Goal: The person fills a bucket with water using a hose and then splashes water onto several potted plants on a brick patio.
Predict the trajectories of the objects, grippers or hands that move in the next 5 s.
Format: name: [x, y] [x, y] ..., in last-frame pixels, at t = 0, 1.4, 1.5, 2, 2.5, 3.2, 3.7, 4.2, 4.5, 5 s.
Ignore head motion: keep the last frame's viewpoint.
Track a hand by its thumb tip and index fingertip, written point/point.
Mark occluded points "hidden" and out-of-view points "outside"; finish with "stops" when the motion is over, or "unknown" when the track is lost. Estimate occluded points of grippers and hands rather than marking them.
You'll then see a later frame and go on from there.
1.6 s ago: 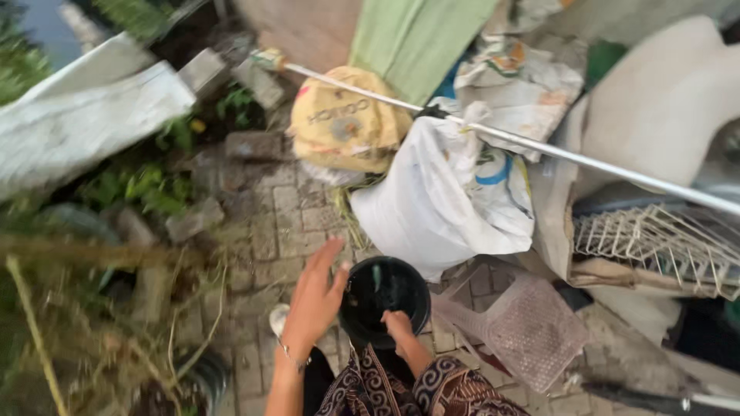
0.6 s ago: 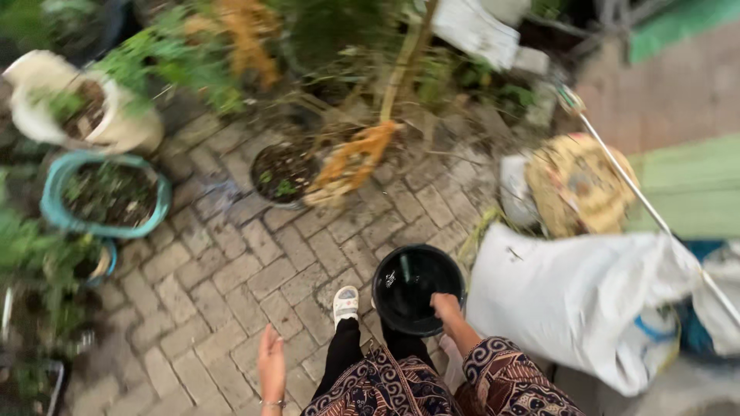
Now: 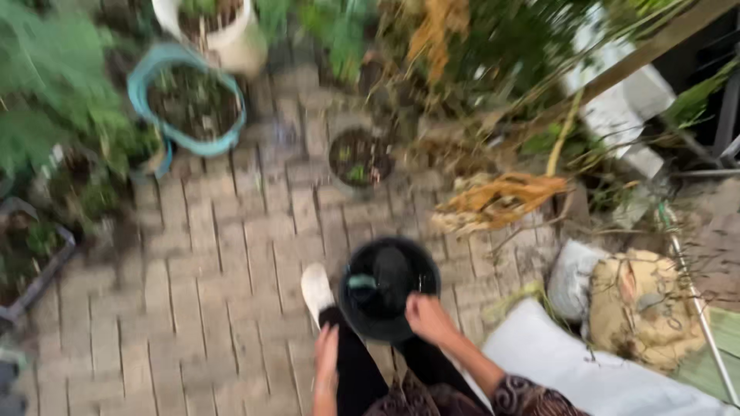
black plastic bucket: [391, 289] [381, 188] [380, 186] [359, 216] [292, 245] [139, 190] [145, 183] [179, 194] [205, 205] [197, 199]
knife with mint-green handle: [368, 283] [366, 188] [368, 183] [352, 202] [288, 226] [144, 180] [147, 178] [174, 194] [164, 184] [184, 185]
left hand: [335, 325]/[328, 318] [382, 222]/[376, 225] [380, 224]/[373, 228] [346, 260]/[346, 255] [279, 283]/[283, 278] [182, 245]/[194, 243] [136, 236]/[149, 233] [102, 221]/[120, 215] [135, 187]/[148, 183] [191, 207]/[194, 202]
right hand: [415, 314]/[415, 315] [411, 197]/[414, 196] [408, 203]/[411, 202] [366, 231]/[374, 233] [299, 260]/[305, 262] [159, 203]/[172, 204] [161, 204]/[167, 205] [195, 223]/[196, 224] [222, 192]/[218, 194] [180, 194]/[182, 189]

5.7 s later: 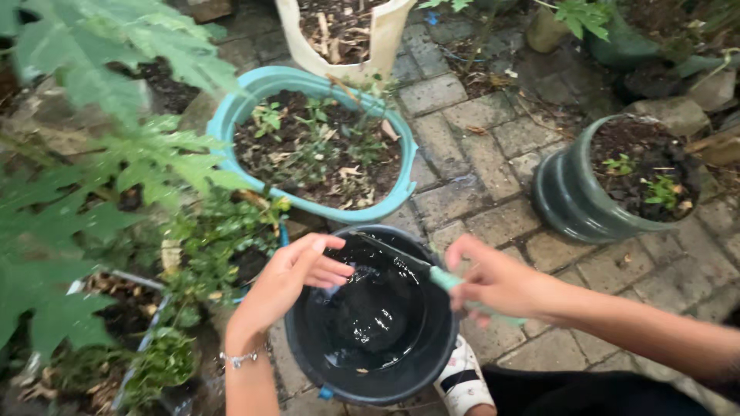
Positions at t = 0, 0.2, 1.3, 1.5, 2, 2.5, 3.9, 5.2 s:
knife with mint-green handle: [435, 275] [504, 204] [473, 268] stops
left hand: [319, 247]/[340, 253] [363, 273]/[368, 277] [284, 192]/[301, 185] [291, 185]/[310, 178] [329, 156]/[348, 151] [334, 169]/[354, 167] [306, 164]/[331, 159] [319, 173]/[344, 170]
right hand: [457, 293]/[455, 272] [527, 244]/[534, 220] [345, 278]/[339, 283] [375, 293]/[366, 293] [391, 288]/[378, 287] [391, 250]/[371, 242] [383, 259]/[368, 256] [378, 245]/[355, 239]

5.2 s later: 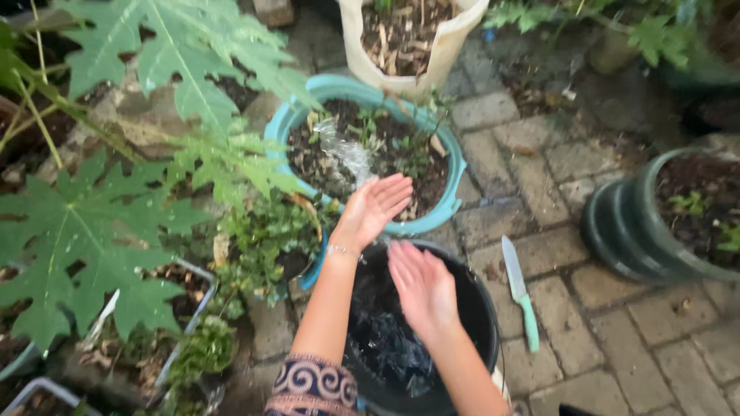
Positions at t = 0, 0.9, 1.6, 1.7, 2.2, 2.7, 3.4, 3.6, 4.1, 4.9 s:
left hand: [376, 178]/[401, 177] [399, 174]/[425, 175] [398, 177]/[423, 181] [383, 174]/[407, 174] [406, 173]/[432, 181] [414, 168]/[441, 176] [384, 164]/[410, 167] [380, 164]/[406, 167] [385, 179]/[406, 185] [366, 302]/[379, 291]
right hand: [428, 256]/[404, 246] [436, 308]/[422, 309] [438, 313]/[430, 315] [433, 297]/[420, 295] [432, 306]/[421, 309] [442, 268]/[430, 262] [435, 267]/[419, 261] [441, 315]/[433, 317] [442, 260]/[437, 244] [428, 300]/[406, 299]

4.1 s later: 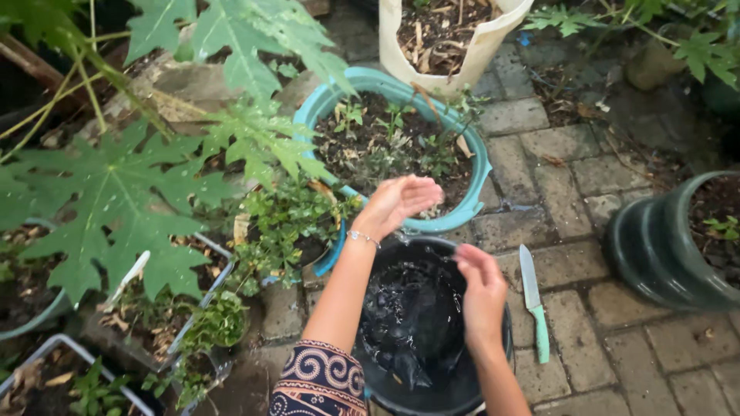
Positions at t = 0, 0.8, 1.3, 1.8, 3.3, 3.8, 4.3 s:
left hand: [410, 177]/[430, 185] [377, 299]/[391, 289] [320, 179]/[331, 167] [380, 311]/[397, 297] [339, 148]/[342, 150] [385, 311]/[397, 306] [327, 139]/[336, 131]
right hand: [462, 262]/[458, 245] [439, 303]/[417, 300] [389, 146]/[366, 140] [435, 294]/[411, 296] [397, 105]/[378, 108] [436, 292]/[417, 299] [397, 100]/[373, 96]

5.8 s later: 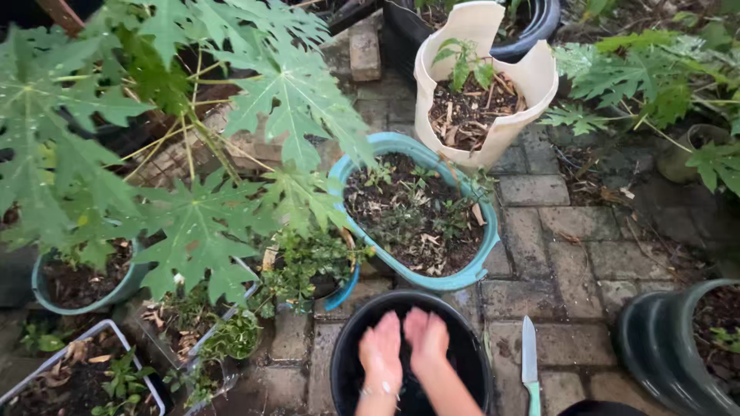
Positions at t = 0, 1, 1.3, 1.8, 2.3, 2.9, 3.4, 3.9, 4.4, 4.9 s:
left hand: [369, 323]/[389, 312] [371, 340]/[386, 329] [389, 352]/[397, 352] [343, 297]/[364, 294] [327, 282]/[345, 292] [297, 234]/[315, 234] [282, 256]/[294, 249] [284, 249]/[290, 245] [272, 291]/[267, 290] [301, 301]/[298, 305]
right hand: [434, 312]/[415, 310] [433, 330]/[413, 328] [423, 357]/[406, 355] [390, 263]/[372, 260] [412, 367]/[397, 371] [409, 298]/[403, 295] [383, 306]/[374, 307] [398, 306]/[389, 303] [348, 307]/[349, 305] [327, 294]/[328, 286]

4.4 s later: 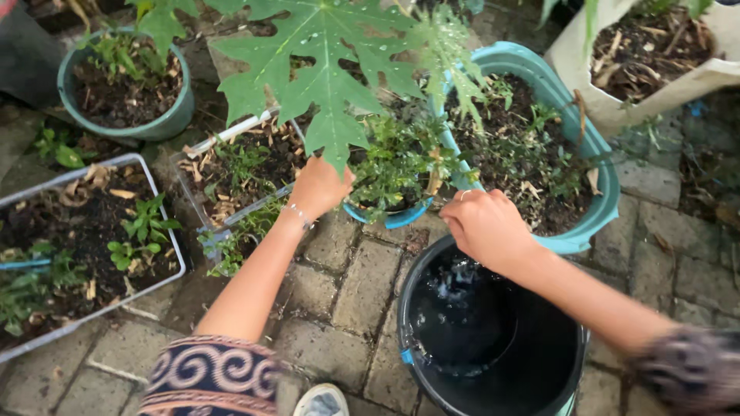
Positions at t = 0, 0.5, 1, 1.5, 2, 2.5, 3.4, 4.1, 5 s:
left hand: [350, 175]/[343, 173] [379, 199]/[370, 203] [380, 200]/[381, 208] [380, 203]/[381, 213] [383, 208]/[387, 210] [387, 194]/[393, 204] [348, 234]/[367, 234] [303, 286]/[316, 281] [248, 237]/[266, 237]
right hand: [453, 221]/[453, 221] [408, 202]/[408, 195] [396, 199]/[399, 200] [408, 193]/[410, 189] [398, 201]/[403, 201] [405, 206]/[405, 199] [416, 180]/[421, 186] [453, 292]/[458, 308] [244, 242]/[235, 257]

